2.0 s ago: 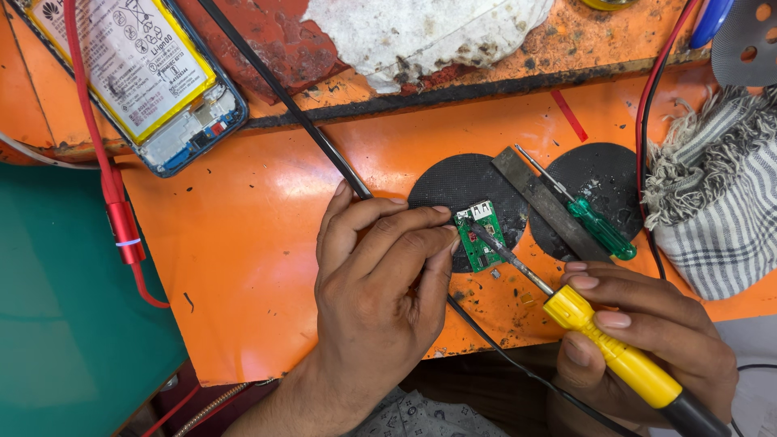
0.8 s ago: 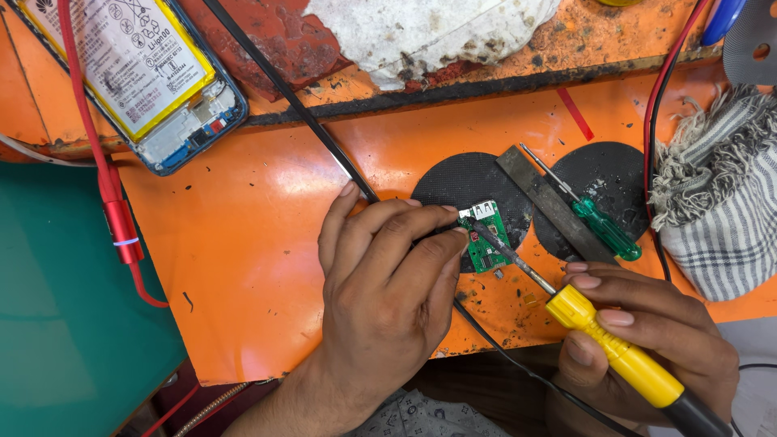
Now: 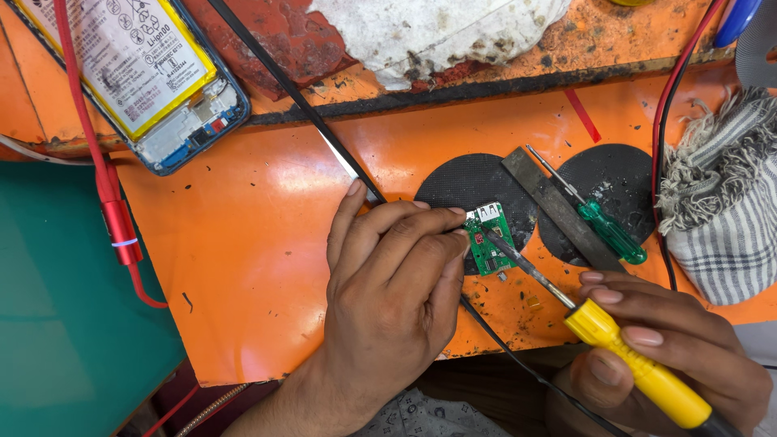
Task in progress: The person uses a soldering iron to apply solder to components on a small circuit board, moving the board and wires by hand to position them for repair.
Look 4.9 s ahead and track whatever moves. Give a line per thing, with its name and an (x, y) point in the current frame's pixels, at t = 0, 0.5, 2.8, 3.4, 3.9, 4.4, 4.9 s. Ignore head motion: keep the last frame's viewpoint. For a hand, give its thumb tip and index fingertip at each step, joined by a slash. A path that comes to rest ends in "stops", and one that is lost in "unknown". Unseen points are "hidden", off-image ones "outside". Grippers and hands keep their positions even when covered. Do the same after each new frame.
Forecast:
yellow-handled soldering iron: (611, 342) (608, 341) (597, 337) (584, 342) (610, 353) (608, 353) (600, 347)
right hand: (615, 372)/(632, 329) (621, 372)/(631, 325) (603, 362)/(612, 321) (571, 343)/(615, 322) (592, 372)/(639, 338) (598, 378)/(647, 341) (595, 375)/(616, 338)

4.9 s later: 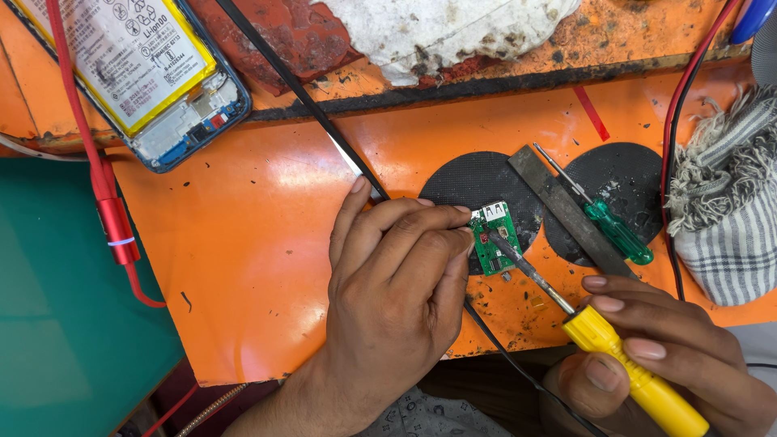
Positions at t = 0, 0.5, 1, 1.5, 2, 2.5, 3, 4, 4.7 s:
yellow-handled soldering iron: (606, 346) (600, 342) (597, 340) (597, 337) (596, 338) (610, 346) (609, 347) (617, 292) (587, 291)
small green circuit board: (495, 238) (494, 239) (495, 238) (496, 238) (494, 240) (495, 239) (493, 241) (505, 247) (508, 253)
left hand: (464, 247)/(465, 243) (464, 249)/(465, 245) (463, 252)/(467, 244) (464, 250)/(467, 246) (463, 251)/(466, 247) (465, 250)/(468, 246) (466, 252)/(466, 247) (479, 257)/(477, 252) (482, 261)/(480, 247)
right hand: (600, 374)/(623, 338) (604, 370)/(630, 329) (600, 366)/(624, 326) (584, 354)/(626, 328) (584, 353)/(623, 329) (594, 351)/(642, 339) (596, 350)/(650, 343) (537, 296)/(608, 301) (516, 297)/(574, 292)

